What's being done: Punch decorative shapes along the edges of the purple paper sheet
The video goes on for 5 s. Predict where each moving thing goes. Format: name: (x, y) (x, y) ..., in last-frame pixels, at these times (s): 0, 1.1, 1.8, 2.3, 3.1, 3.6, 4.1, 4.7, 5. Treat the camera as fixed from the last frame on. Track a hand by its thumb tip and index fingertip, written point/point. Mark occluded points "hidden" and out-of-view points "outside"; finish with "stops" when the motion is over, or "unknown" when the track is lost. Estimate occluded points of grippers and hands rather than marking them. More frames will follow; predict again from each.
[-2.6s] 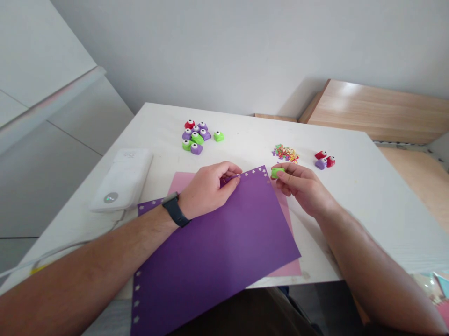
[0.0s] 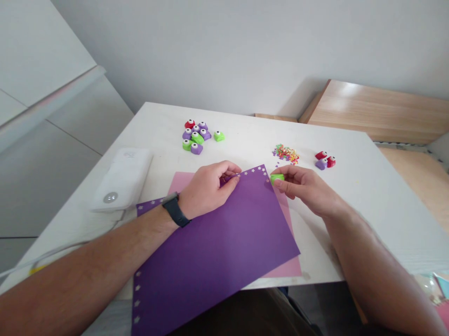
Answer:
green craft punch: (277, 178) (273, 184) (272, 187) stops
left hand: (241, 179)/(242, 175) (240, 179)/(242, 173) (241, 179)/(243, 173) (241, 179)/(242, 173) (241, 179)/(242, 173) (249, 180)/(245, 171) (273, 197)/(265, 169) (275, 197)/(269, 180) (273, 196)/(267, 180)
right hand: (275, 183)/(272, 177) (271, 188)/(268, 184) (269, 194)/(267, 188) (268, 192)/(266, 188) stops

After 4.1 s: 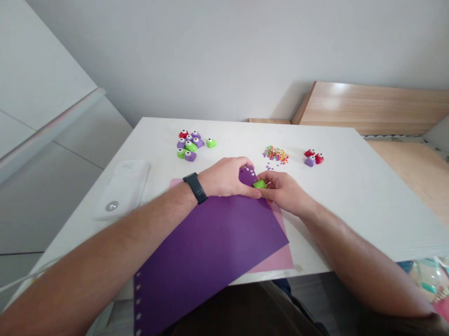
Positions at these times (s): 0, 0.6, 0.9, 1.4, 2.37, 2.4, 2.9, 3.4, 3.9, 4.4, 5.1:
left hand: (262, 195)/(255, 171) (263, 195)/(259, 180) (262, 195)/(257, 180) (261, 195)/(256, 180) (250, 175)/(252, 172) stops
right hand: (256, 193)/(256, 188) (257, 192)/(256, 188) (256, 192)/(255, 188) (256, 192)/(253, 186) (260, 184)/(259, 180) stops

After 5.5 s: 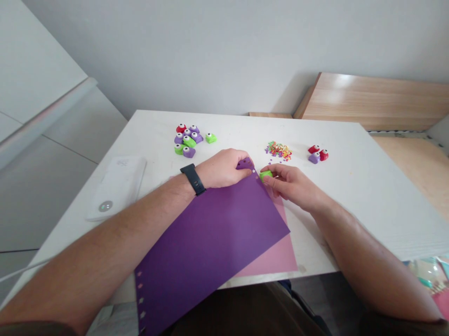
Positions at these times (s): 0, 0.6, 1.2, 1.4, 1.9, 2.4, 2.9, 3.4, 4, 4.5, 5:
green craft punch: (266, 175) (265, 176) (264, 179) (263, 182) (264, 181) (264, 181) (264, 182) (263, 183) stops
left hand: (252, 172)/(253, 169) (251, 172)/(252, 169) (252, 171)/(252, 168) (253, 171)/(254, 168) (254, 171)/(256, 168) (254, 171)/(257, 169) (256, 173)/(258, 169) (267, 194)/(262, 157) (267, 200)/(264, 178) (268, 201)/(261, 180) (267, 200)/(259, 182)
right hand: (262, 179)/(261, 177) (263, 176)/(260, 180) (261, 184)/(259, 182) (260, 187)/(258, 183) (260, 187)/(259, 184) (259, 187)/(259, 184) (259, 189)/(260, 185) stops

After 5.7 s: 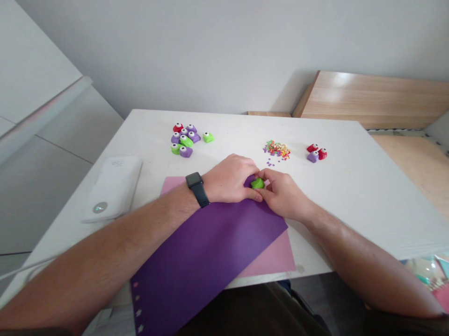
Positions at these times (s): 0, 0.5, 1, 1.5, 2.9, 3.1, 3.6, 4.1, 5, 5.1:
green craft punch: (257, 184) (258, 183) (258, 184) (257, 183) (258, 182) (261, 181) (258, 182) (258, 181) (266, 169) (269, 165)
left hand: (264, 200)/(257, 182) (264, 198)/(257, 180) (263, 199)/(256, 179) (263, 199)/(254, 182) (264, 198)/(260, 171) (262, 191)/(255, 148) (264, 196)/(247, 185) (263, 193)/(248, 188) (252, 184)/(252, 171) (251, 182)/(252, 172)
right hand: (258, 192)/(256, 187) (259, 191)/(255, 185) (259, 191)/(255, 187) (258, 190)/(254, 184) (259, 188)/(256, 183) (257, 188)/(256, 182) (258, 189)/(253, 183) (258, 188)/(254, 183) (262, 174)/(263, 168) (266, 167)/(267, 166)

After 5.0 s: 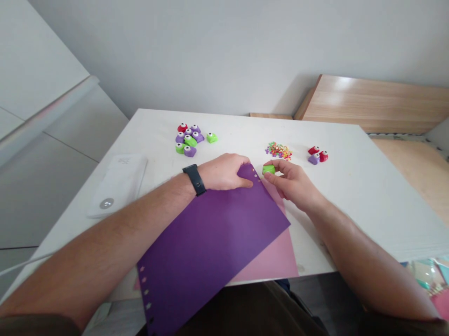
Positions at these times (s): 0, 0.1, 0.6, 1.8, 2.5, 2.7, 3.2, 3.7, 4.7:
green craft punch: (268, 170) (272, 166) (278, 161) (290, 158) (286, 158) (286, 159) (284, 158) (286, 157) (292, 156)
right hand: (264, 174)/(265, 169) (268, 168)/(269, 167) (285, 151)/(275, 164) (283, 156)/(286, 159) (282, 158)/(285, 159) (282, 158)/(283, 158) (281, 156)/(281, 161) (283, 154)/(283, 159) (287, 155)/(289, 155)

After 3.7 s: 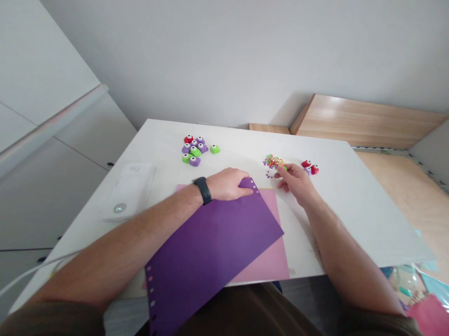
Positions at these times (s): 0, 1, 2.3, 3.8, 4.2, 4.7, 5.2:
green craft punch: (281, 170) (287, 169) hidden (299, 178) stops
green craft punch: (215, 148) (215, 148) (215, 148) (215, 148) (215, 148) (216, 149) (227, 150)
left hand: (254, 192)/(250, 187) (254, 192)/(249, 188) (236, 183)/(235, 184) stops
right hand: (278, 167)/(279, 171) (282, 168)/(284, 168) (294, 168)/(300, 167) (266, 175)/(268, 169) (250, 170)/(253, 163) (214, 153)/(215, 144) (228, 152)/(229, 148)

